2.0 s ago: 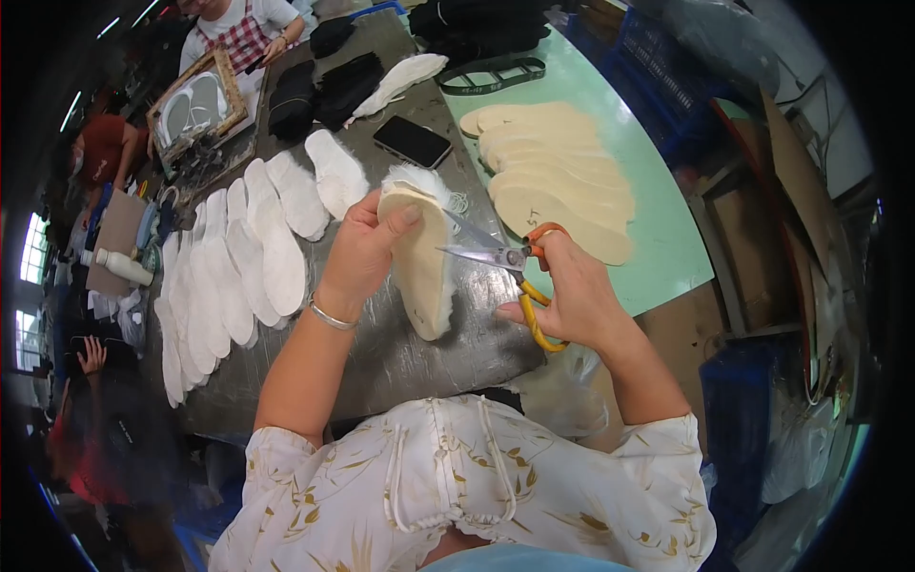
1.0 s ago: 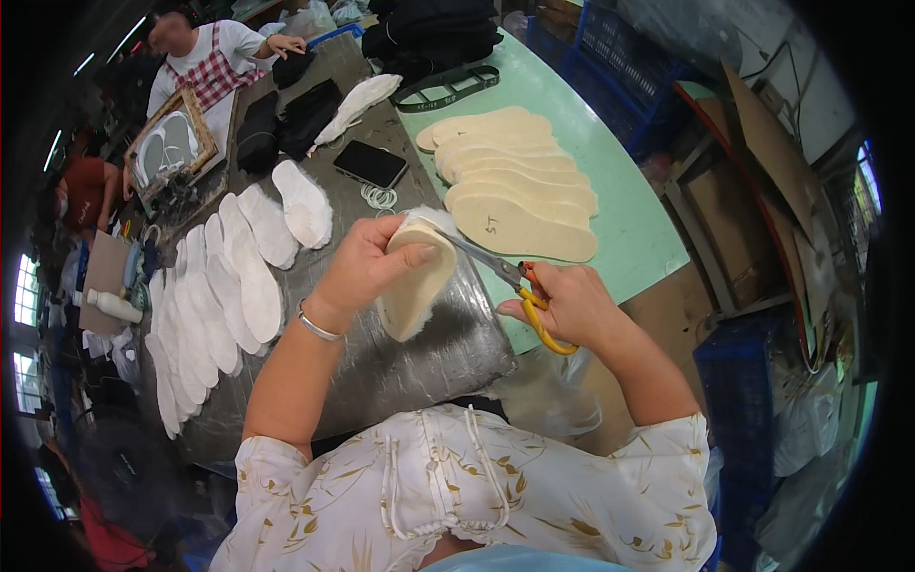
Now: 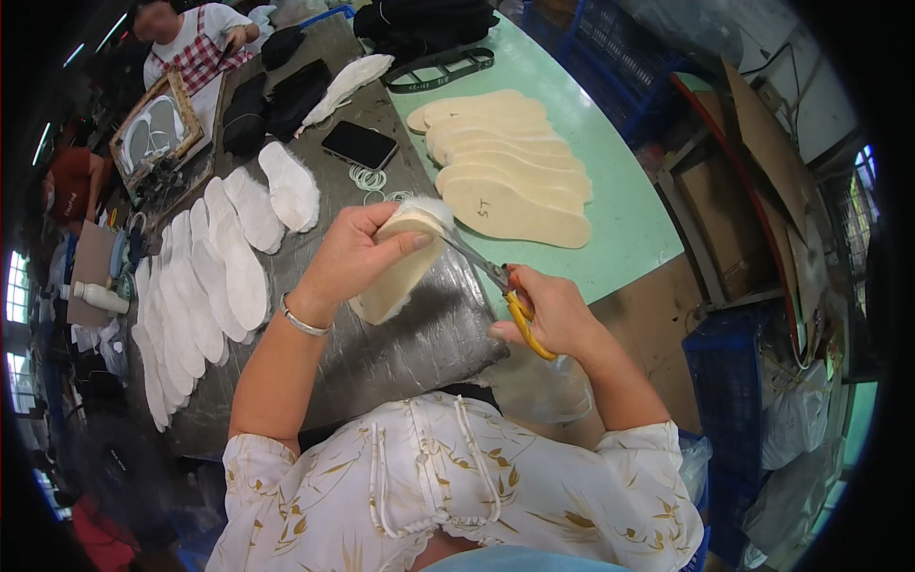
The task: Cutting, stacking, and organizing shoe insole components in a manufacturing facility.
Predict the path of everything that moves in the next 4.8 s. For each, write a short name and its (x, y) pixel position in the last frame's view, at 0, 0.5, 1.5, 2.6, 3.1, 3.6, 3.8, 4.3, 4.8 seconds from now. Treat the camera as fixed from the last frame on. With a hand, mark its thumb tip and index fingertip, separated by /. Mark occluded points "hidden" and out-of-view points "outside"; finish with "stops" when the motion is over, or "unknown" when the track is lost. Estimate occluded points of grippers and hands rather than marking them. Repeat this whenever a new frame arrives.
scissors with orange and yellow handles: (502, 280) (495, 283) (528, 327) (526, 352) (530, 354) (620, 330) (623, 354) (583, 332) (654, 373)
cream fur-lined insole: (399, 266) (404, 285) (411, 306) (412, 324) stops
white fur tuft: hidden hidden (490, 294) (489, 322) (489, 323) (650, 288) (641, 322) (554, 298) hidden
left hand: (424, 242)/(428, 227) (434, 272)/(435, 261) (468, 309)/(468, 304) (469, 343)/(465, 332) (470, 347)/(462, 335) (473, 337)/(475, 303) (475, 310)/(479, 271) (560, 318)/(559, 280) (586, 328)/(593, 298)
right hand: (488, 338)/(511, 283) (482, 332)/(507, 282) (518, 358)/(543, 332) (522, 383)/(539, 347) (523, 383)/(547, 353) (603, 337)/(593, 347) (610, 356)/(597, 373) (571, 360)/(603, 336) (630, 369)/(630, 372)

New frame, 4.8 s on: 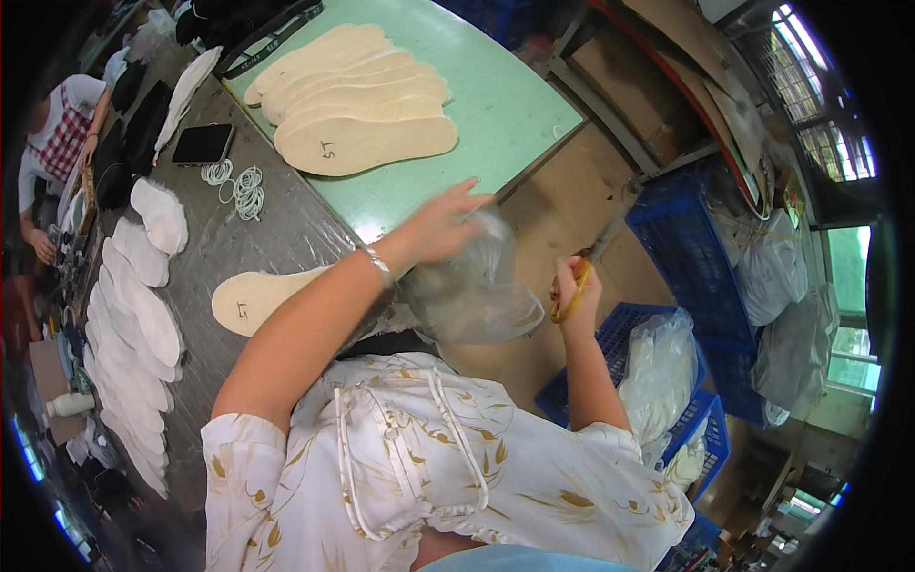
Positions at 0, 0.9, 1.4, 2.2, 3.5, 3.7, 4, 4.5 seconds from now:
scissors with orange and yellow handles: (586, 259) (390, 227) (352, 213) (205, 113) (217, 110) stops
cream fur-lined insole: (286, 297) (294, 296) (283, 297) (289, 323) (366, 155) (367, 173) (370, 152) (375, 157)
left hand: (481, 232)/(482, 198) (220, 316)/(186, 311) (231, 325)/(227, 315) (259, 349)/(252, 333) (347, 175)/(331, 121) (358, 171)/(354, 122) (358, 161)/(349, 135) (367, 167)/(347, 132)
right hand: (558, 262)/(560, 265) (397, 250)/(406, 225) (360, 241)/(368, 219) (228, 106)/(219, 99) (387, 160)/(381, 131) (385, 170)/(378, 137) (369, 122)/(366, 92) (363, 106)/(353, 78)

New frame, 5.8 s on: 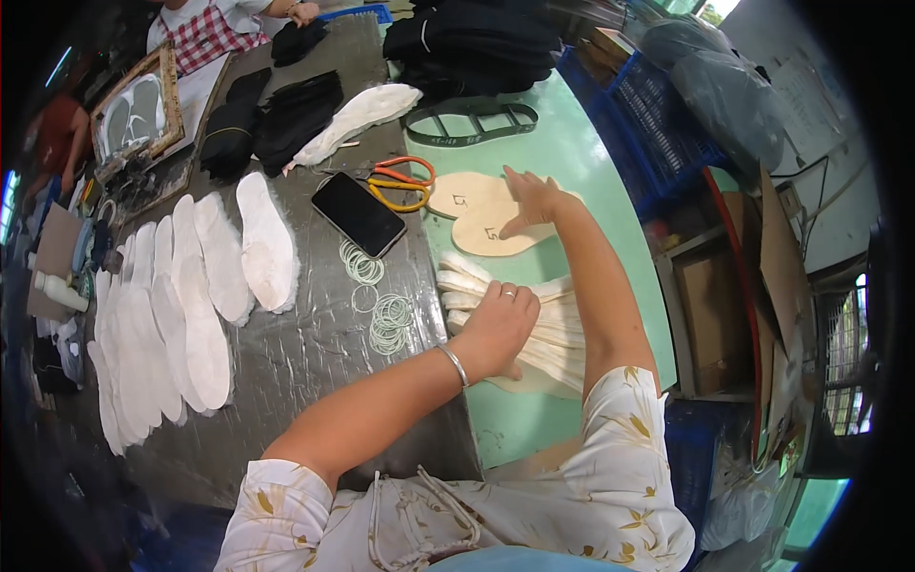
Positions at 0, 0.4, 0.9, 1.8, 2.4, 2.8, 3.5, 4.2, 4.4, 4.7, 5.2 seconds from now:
cream fur-lined insole: (526, 378) (548, 397) (387, 491) (375, 503) (375, 511) (375, 518) (373, 516) (348, 493) (344, 476) (343, 487) (343, 474)
stack of cream fur-lined insoles: (515, 296) (547, 329) (375, 412) (362, 421) (370, 420) (374, 426) (379, 431) (364, 422) (352, 399) stops
left hand: (510, 369)/(523, 301) (533, 369)/(559, 323) (363, 477)/(349, 420) (234, 377)/(230, 342) (270, 380)/(262, 328) (283, 386)/(289, 355) (299, 397)/(305, 364) (341, 447)/(351, 354) (326, 420)/(324, 340) (334, 430)/(328, 338) (333, 454)/(328, 371)
right hand: (504, 235)/(507, 169) (555, 299)/(570, 273) (330, 392)/(350, 355) (362, 402)/(343, 370) (432, 378)/(439, 327) (460, 387)/(460, 344) (446, 372)/(445, 340) (411, 476)/(422, 457) (410, 457)/(419, 433) (365, 488)/(338, 462) (357, 447)/(341, 400)

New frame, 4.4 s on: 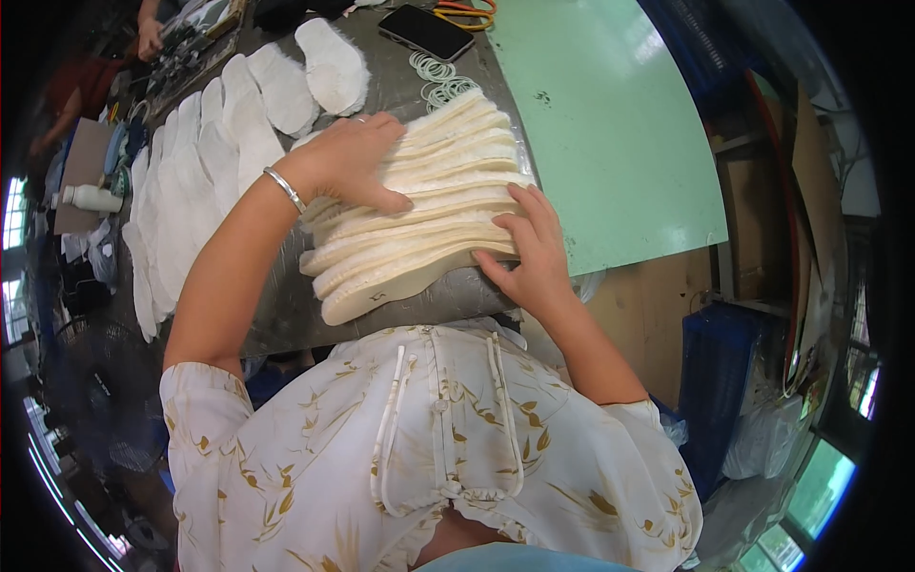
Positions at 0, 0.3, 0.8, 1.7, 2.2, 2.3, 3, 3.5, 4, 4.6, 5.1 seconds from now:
cream fur-lined insole: (412, 277) (409, 292) (411, 275) (434, 274) (429, 281) (431, 279) (433, 279) (428, 269) hidden hidden hidden
stack of cream fur-lined insoles: (422, 203) (415, 208) (418, 209) (423, 204) (427, 210) (426, 209) (430, 212) (423, 213) (398, 54) (460, 115) (452, 105)
pale green rubber band: hidden hidden hidden hidden hidden hidden (468, 102) (496, 91) hidden hidden (601, 119)
left hand: (398, 208)/(400, 132) (407, 218)/(404, 129) (399, 257)/(403, 159) (411, 264)/(409, 174) (418, 264)/(408, 156) (416, 263)/(408, 156) (409, 262)/(411, 174) (405, 258)/(404, 175) (381, 107)/(412, 54) (399, 174)/(454, 107) (401, 176)/(482, 111)
right hand: (486, 256)/(499, 218) (432, 298)/(409, 251) (431, 235)/(422, 169) (429, 87)/(402, 91) (423, 152)/(410, 157) (430, 145)/(421, 147) (470, 114)/(469, 107) (515, 90)/(510, 93) (541, 115)/(535, 117) (513, 114)/(505, 104) (605, 109)/(595, 107)

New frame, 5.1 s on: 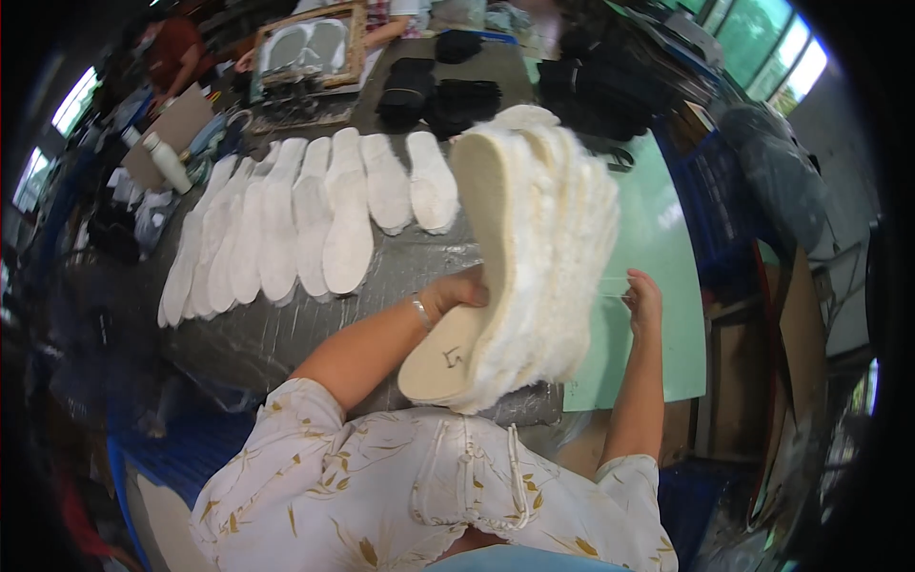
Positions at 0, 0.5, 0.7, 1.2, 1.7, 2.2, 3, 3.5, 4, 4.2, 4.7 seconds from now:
stack of cream fur-lined insoles: (526, 265) (526, 288) (567, 322) (585, 308) (603, 316) (667, 441) (599, 450) (614, 450) (612, 390) (612, 389) (623, 458)
translucent plastic bag: hidden hidden hidden hidden (556, 423) (556, 423) (556, 423) (565, 439) (618, 449) (574, 440) (574, 445)
pale green rubber band: (615, 286) (622, 199) (650, 209) (614, 298) (615, 309) (683, 424) (591, 455) (616, 449) (622, 388) (625, 389) (623, 466)
left hand: (486, 306)/(540, 271) (484, 325)/(521, 285) (532, 341)/(568, 286) (578, 317)/(572, 276) (605, 328)/(590, 282) (667, 466)/(667, 401) (602, 458)/(603, 430) (630, 445)/(617, 432) (628, 400)/(615, 393) (629, 398)/(617, 393) (630, 461)/(634, 416)
right hand: (619, 279)/(612, 276) (637, 225)/(613, 197) (662, 235)/(637, 200) (646, 362)/(633, 342) (628, 340)/(612, 304) (650, 446)/(652, 407) (613, 465)/(609, 428) (527, 456)/(524, 456) (575, 456)/(583, 439) (487, 435)/(488, 422) (628, 499)/(628, 445)

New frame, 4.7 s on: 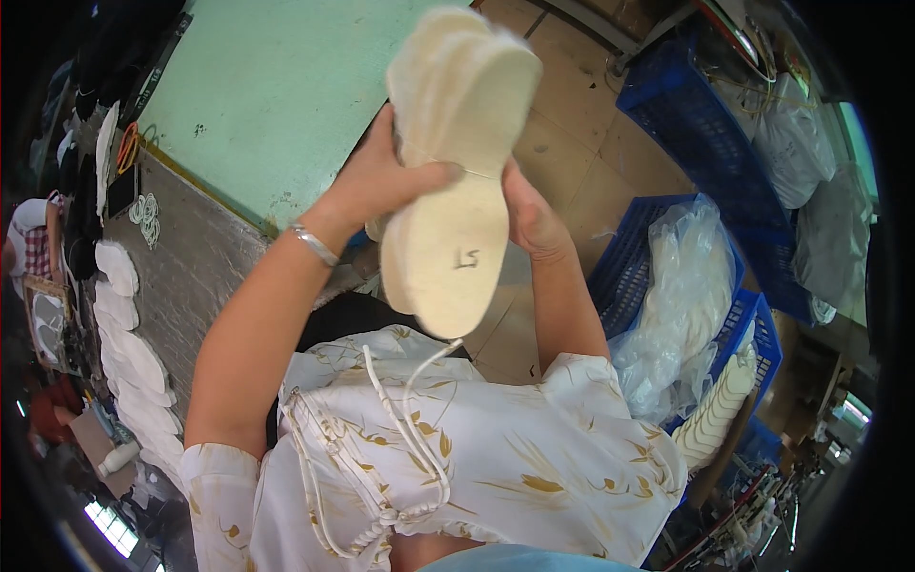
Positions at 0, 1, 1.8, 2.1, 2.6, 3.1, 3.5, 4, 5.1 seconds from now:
stack of cream fur-lined insoles: (450, 172) (604, 193) (484, 217) (484, 217) (492, 222) (491, 238) (491, 238) (481, 215) (449, 230)
translucent plastic bag: (469, 192) (489, 196) (489, 196) (477, 197) (477, 195) (477, 195) (474, 201) (462, 186) (439, 190)
left hand: (450, 169)/(411, 115) (411, 192)/(406, 164) (384, 248)/(373, 214) (378, 259)/(365, 232) (377, 269)/(364, 242) (397, 284)/(389, 252) (396, 286)/(385, 259) (410, 296)/(384, 285) (368, 289)/(367, 289)
right hand: (525, 209)/(478, 139) (626, 207)/(609, 191) (489, 248)/(488, 242) (439, 284)/(439, 268) (500, 221)/(511, 219) (431, 288)/(449, 269) (400, 290)/(399, 287) (384, 302)/(373, 297) (514, 138)/(516, 141)

